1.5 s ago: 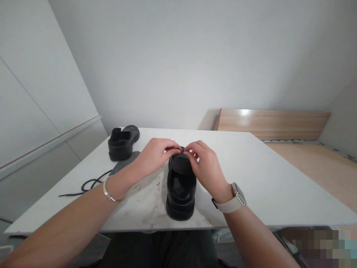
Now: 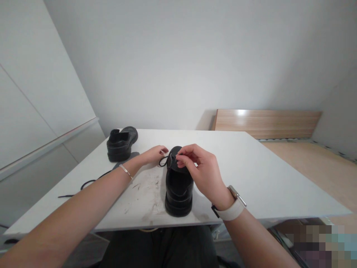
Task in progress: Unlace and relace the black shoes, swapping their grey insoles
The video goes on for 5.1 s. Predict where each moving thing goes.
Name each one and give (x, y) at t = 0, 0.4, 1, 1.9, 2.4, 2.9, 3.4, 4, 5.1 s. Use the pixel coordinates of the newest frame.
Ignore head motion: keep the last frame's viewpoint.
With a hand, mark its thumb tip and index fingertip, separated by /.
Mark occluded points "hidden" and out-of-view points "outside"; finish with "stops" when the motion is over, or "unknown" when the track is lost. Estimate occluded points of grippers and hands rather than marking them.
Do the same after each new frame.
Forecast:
black shoelace: (168, 159) (166, 161) (169, 159) (185, 137) (188, 94) (156, 82) (171, 86) (172, 148) (179, 157)
left hand: (167, 158)/(168, 156) (168, 160)/(166, 161) (177, 150)/(180, 151) unknown
right hand: (178, 156)/(178, 157) (175, 160)/(175, 162) (178, 162)/(179, 163) (191, 117)/(195, 120) outside unknown

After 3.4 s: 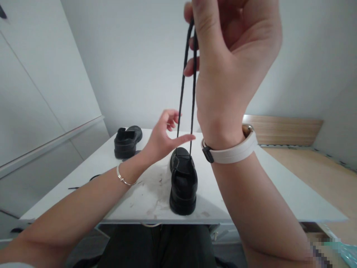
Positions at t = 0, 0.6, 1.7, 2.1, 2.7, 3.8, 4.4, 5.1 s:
black shoelace: (187, 93) (183, 146) (183, 157) (183, 157) (183, 157) (178, 158) (181, 157) (184, 156)
left hand: (194, 138)/(183, 118) (165, 62)/(169, 79) (152, 140)/(152, 140) (172, 157)/(173, 160) (173, 159)/(173, 160) (174, 158)/(174, 159) (177, 157)/(179, 157) (176, 158)/(176, 163)
right hand: outside (223, 64)/(231, 50) (213, 155)/(214, 154) (196, 159)/(193, 161) (195, 159)/(192, 162) (190, 166)/(178, 159) (191, 166)/(183, 163) (192, 159)/(188, 162)

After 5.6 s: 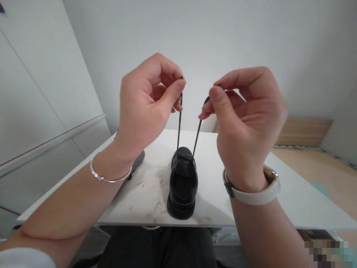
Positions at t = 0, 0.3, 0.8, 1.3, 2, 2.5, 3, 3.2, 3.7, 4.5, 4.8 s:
black shoelace: (187, 144) (182, 136) (182, 149) (184, 158) (185, 160) (184, 160) (183, 160) (183, 160) (183, 152) (184, 151) (183, 154)
left hand: (191, 83)/(184, 87) (191, 94)/(189, 93) (182, 112)/(186, 105) (135, 135)/(136, 136) (174, 161)/(175, 164) (175, 161)/(178, 164) (173, 165)/(178, 168) (176, 163)/(178, 168) (180, 148)/(183, 152) (195, 130)/(192, 133) (187, 135)/(190, 130)
right hand: (209, 90)/(215, 96) (189, 86)/(192, 91) (213, 103)/(215, 112) (249, 149)/(250, 149) (198, 166)/(195, 168) (196, 165)/(189, 165) (193, 167)/(189, 169) (191, 165)/(188, 168) (190, 149)/(184, 151) (188, 133)/(188, 131) (198, 129)/(199, 135)

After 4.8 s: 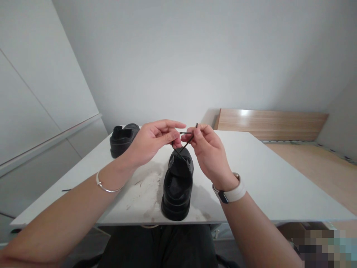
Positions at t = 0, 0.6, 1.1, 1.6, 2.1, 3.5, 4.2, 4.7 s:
black shoelace: (180, 152) (180, 159) (178, 159) (179, 159) (180, 158) (183, 156) (183, 158) (180, 157)
left hand: (183, 133)/(186, 128) (163, 155)/(164, 158) (168, 161)/(169, 164) (173, 163)/(174, 165) (171, 167)/(175, 167) (179, 160)/(184, 163) (170, 158)/(168, 161) (185, 152)/(182, 149)
right hand: (194, 126)/(195, 132) (198, 162)/(198, 163) (189, 163)/(185, 168) (188, 165)/(182, 168) (191, 169)/(183, 169) (180, 153)/(179, 164) (201, 155)/(202, 154) (180, 154)/(178, 156)

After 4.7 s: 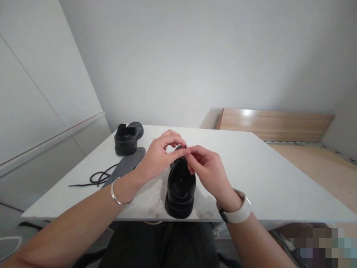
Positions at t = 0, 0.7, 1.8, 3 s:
black shoelace: (184, 155) (192, 158) (190, 155) (234, 143)
left hand: (189, 150)/(186, 148) (189, 159)/(189, 155) (189, 159)/(190, 162) (134, 145)/(130, 135)
right hand: (184, 152)/(182, 154) (204, 151)/(202, 150) (187, 156)/(184, 159) (179, 196)/(185, 201)

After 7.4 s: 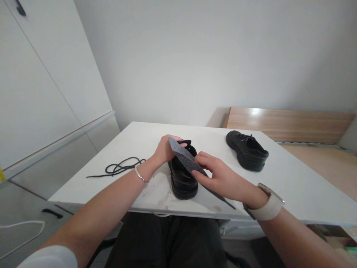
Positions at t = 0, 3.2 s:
left hand: (187, 144)/(185, 146) (168, 156)/(180, 150)
right hand: (193, 172)/(194, 175) (180, 174)/(177, 173)

